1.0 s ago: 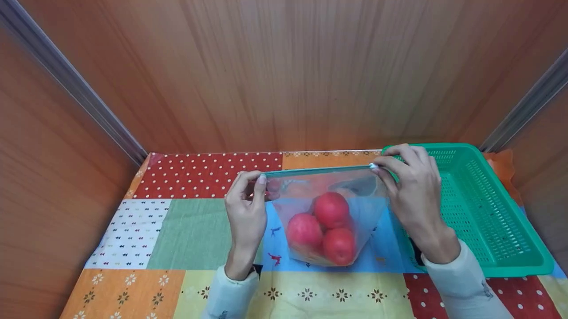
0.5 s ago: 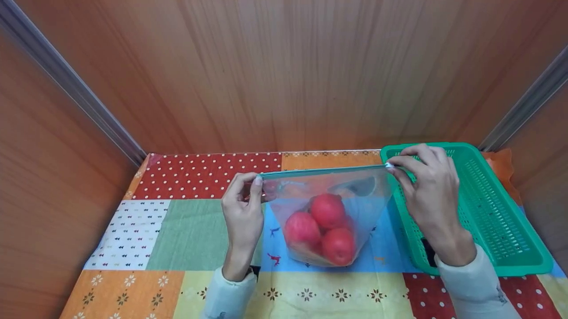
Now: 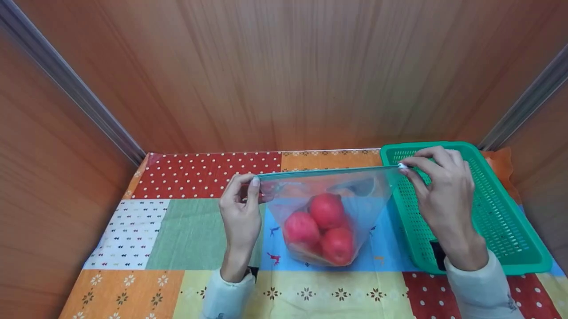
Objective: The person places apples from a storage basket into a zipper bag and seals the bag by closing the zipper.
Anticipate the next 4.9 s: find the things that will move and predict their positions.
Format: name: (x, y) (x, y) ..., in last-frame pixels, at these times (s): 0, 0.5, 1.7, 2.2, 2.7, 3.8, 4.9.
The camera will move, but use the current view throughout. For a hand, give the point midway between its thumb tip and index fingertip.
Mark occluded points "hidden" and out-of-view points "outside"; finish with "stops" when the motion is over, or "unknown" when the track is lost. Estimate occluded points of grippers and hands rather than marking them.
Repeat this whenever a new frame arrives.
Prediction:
clear zipper bag of red apples: (323, 217) (324, 223) (328, 262) (324, 267) (324, 268) (329, 276) (334, 261)
left hand: (257, 181) (257, 189) (254, 260) (277, 229) (286, 236) (286, 242) (287, 205)
right hand: (397, 167) (399, 185) (395, 277) (364, 231) (357, 236) (356, 234) (361, 202)

